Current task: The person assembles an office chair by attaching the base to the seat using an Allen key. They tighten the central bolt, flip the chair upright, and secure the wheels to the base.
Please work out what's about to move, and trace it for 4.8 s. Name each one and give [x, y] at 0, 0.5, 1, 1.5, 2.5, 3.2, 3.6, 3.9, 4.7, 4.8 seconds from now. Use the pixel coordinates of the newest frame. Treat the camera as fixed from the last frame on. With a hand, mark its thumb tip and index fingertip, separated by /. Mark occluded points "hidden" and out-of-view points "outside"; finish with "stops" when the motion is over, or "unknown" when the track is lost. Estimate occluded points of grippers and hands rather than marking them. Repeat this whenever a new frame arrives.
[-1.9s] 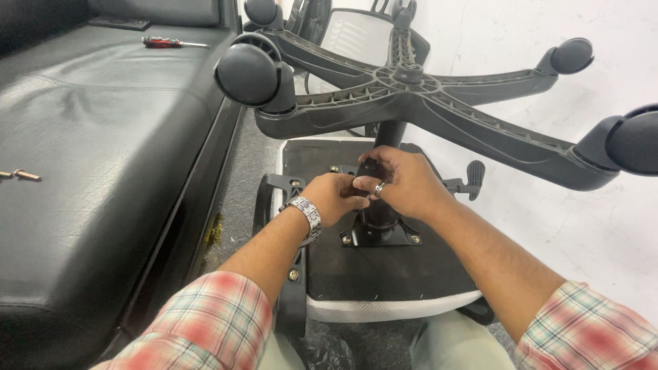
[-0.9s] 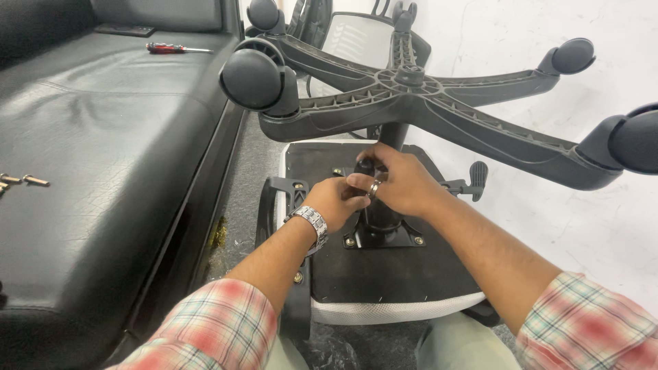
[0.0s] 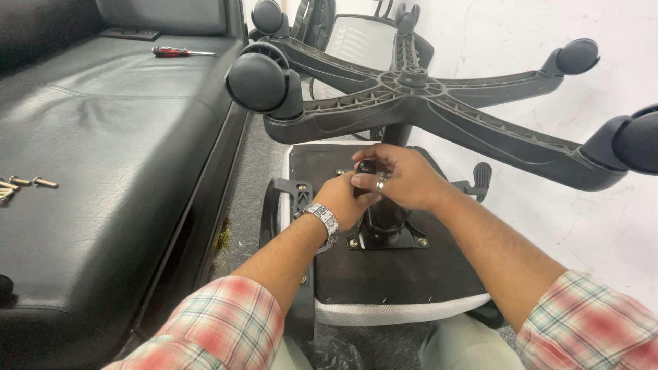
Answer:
left hand: [378, 196]/[367, 186] [373, 199]/[364, 191] [372, 198]/[362, 195] [370, 199]/[360, 193] [368, 201]/[362, 197] [369, 202]/[363, 198] [368, 206]/[364, 202] [369, 207]/[367, 202] [368, 202]/[366, 199] [369, 202]/[365, 199]

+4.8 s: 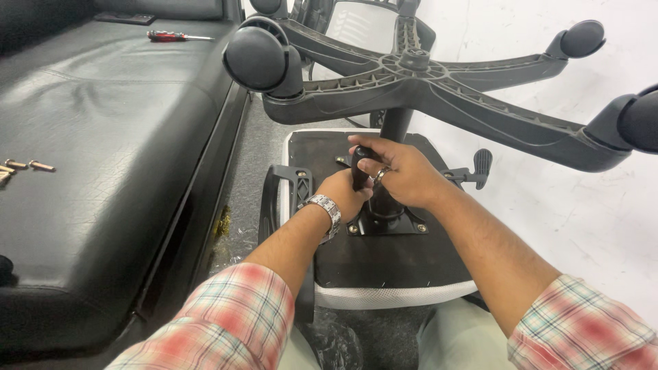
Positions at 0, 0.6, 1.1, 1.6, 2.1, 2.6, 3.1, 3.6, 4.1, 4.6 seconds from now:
right hand: [363, 166]/[352, 140] [367, 163]/[359, 143] [356, 164]/[369, 149] [372, 166]/[367, 149] [364, 173]/[383, 157] [362, 173]/[371, 158] [364, 169]/[354, 143] [361, 172]/[359, 150] stops

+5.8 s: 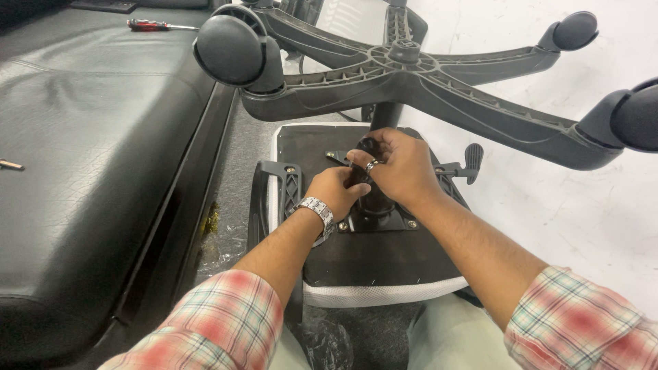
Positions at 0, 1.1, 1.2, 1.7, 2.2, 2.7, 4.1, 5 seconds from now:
left hand: [367, 188]/[357, 182] [368, 192]/[354, 190] [367, 192]/[355, 190] [367, 193]/[358, 193] [366, 191]/[351, 194] stops
right hand: [352, 155]/[362, 143] [352, 164]/[355, 145] [357, 162]/[349, 140] [357, 165]/[355, 147] [349, 159]/[360, 147] [361, 163]/[354, 146] [362, 166]/[352, 146] [355, 162]/[356, 146]

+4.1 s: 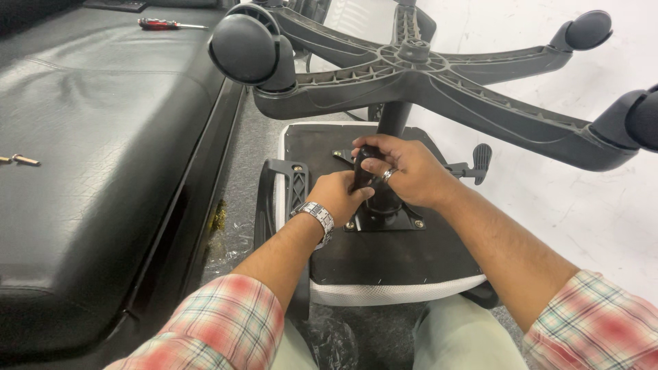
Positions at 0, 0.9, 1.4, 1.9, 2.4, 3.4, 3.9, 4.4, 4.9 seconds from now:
black-handled screwdriver: [365, 165] [364, 164] [363, 163] [360, 163] [397, 155] [454, 166] stops
left hand: [371, 191]/[357, 189] [369, 191]/[355, 191] [369, 192]/[355, 192] [368, 190]/[360, 185] [396, 184]/[387, 171] [453, 189]/[449, 177] [451, 189]/[444, 177] [458, 188]/[448, 177] [456, 186]/[444, 178]
right hand: [366, 166]/[357, 146] [360, 162]/[360, 146] [353, 158]/[367, 146] [360, 164]/[354, 140] [399, 156]/[394, 134] [454, 168]/[457, 147] [453, 167]/[457, 146] [446, 166]/[459, 151] [457, 160]/[456, 148]

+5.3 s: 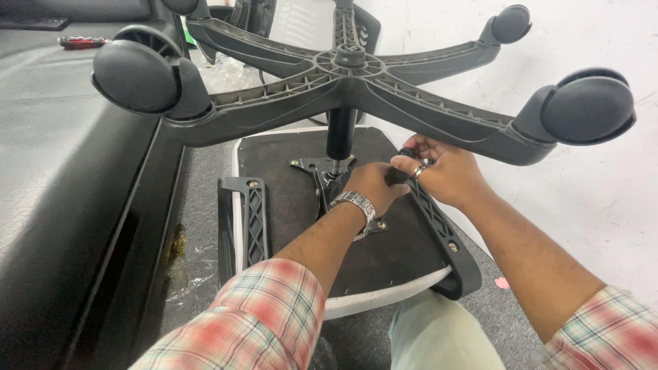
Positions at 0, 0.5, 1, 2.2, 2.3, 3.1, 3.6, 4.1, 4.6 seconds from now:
right hand: [395, 164]/[408, 147] [394, 165]/[408, 147] [402, 167]/[398, 146] [395, 165]/[395, 133] [400, 162]/[391, 135] [402, 160]/[392, 138] [391, 164]/[396, 135] [389, 168]/[402, 150] [396, 163]/[400, 142]

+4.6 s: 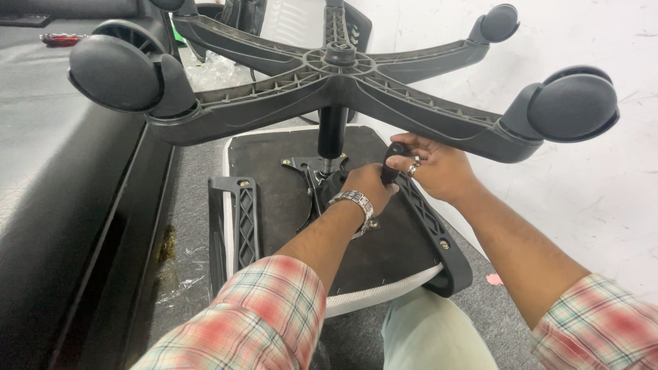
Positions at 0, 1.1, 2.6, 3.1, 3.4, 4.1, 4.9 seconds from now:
right hand: [390, 162]/[394, 141] [393, 163]/[389, 138] [385, 164]/[396, 148] [391, 163]/[392, 147] [387, 164]/[394, 155] [389, 164]/[391, 151] [394, 167]/[394, 149]

